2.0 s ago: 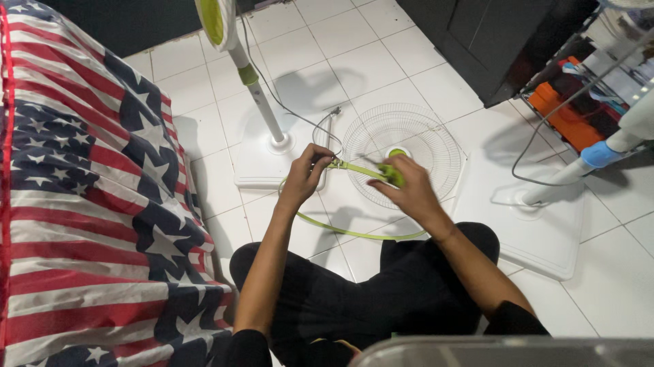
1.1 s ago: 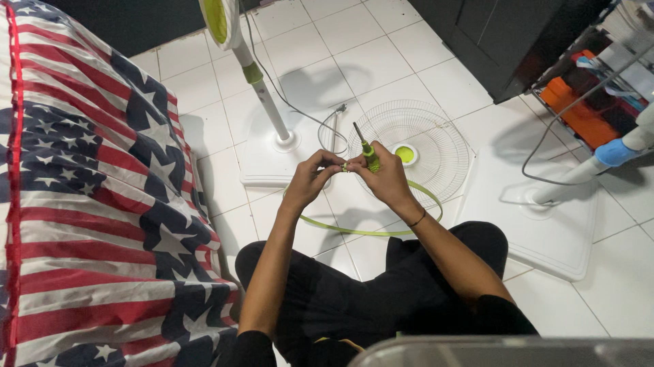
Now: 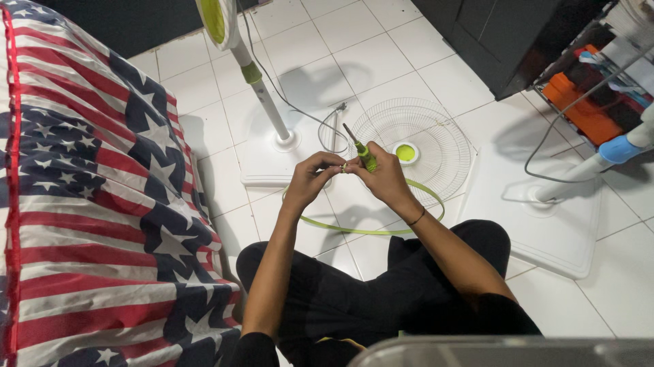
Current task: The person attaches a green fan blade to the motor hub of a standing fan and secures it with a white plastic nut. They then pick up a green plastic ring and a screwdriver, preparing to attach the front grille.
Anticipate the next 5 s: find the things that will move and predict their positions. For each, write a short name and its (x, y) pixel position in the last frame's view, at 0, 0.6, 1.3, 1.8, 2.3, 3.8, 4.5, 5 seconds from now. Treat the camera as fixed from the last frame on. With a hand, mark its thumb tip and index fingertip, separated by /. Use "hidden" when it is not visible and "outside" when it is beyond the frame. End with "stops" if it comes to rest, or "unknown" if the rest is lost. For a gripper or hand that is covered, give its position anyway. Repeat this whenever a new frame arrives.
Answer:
green-handled screwdriver: (362, 150) (379, 140) (385, 168) stops
right hand: (346, 167)/(362, 165) (364, 162)/(380, 159) (397, 176)/(398, 166) (398, 177)/(398, 167) (396, 176)/(396, 167) (394, 178)/(393, 167) stops

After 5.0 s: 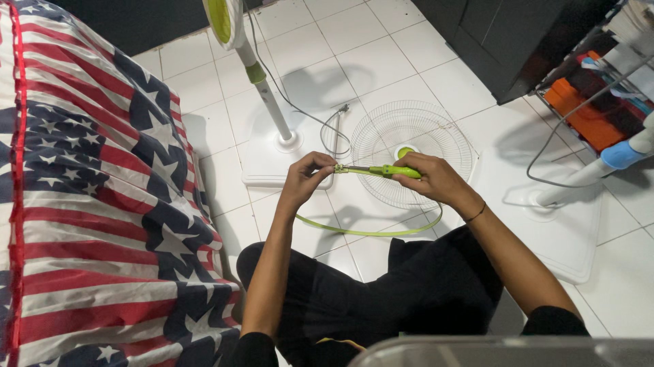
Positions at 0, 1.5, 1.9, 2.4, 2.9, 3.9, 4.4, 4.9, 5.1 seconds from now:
green plastic ring: (365, 233) (376, 235) stops
right hand: (394, 179)/(396, 171) (394, 183)/(397, 179) (395, 184)/(396, 179) (396, 186)/(398, 180) (396, 185)/(398, 181) (398, 182)/(399, 174) (400, 172)/(402, 183) (399, 184)/(405, 175) (401, 178)/(405, 175)

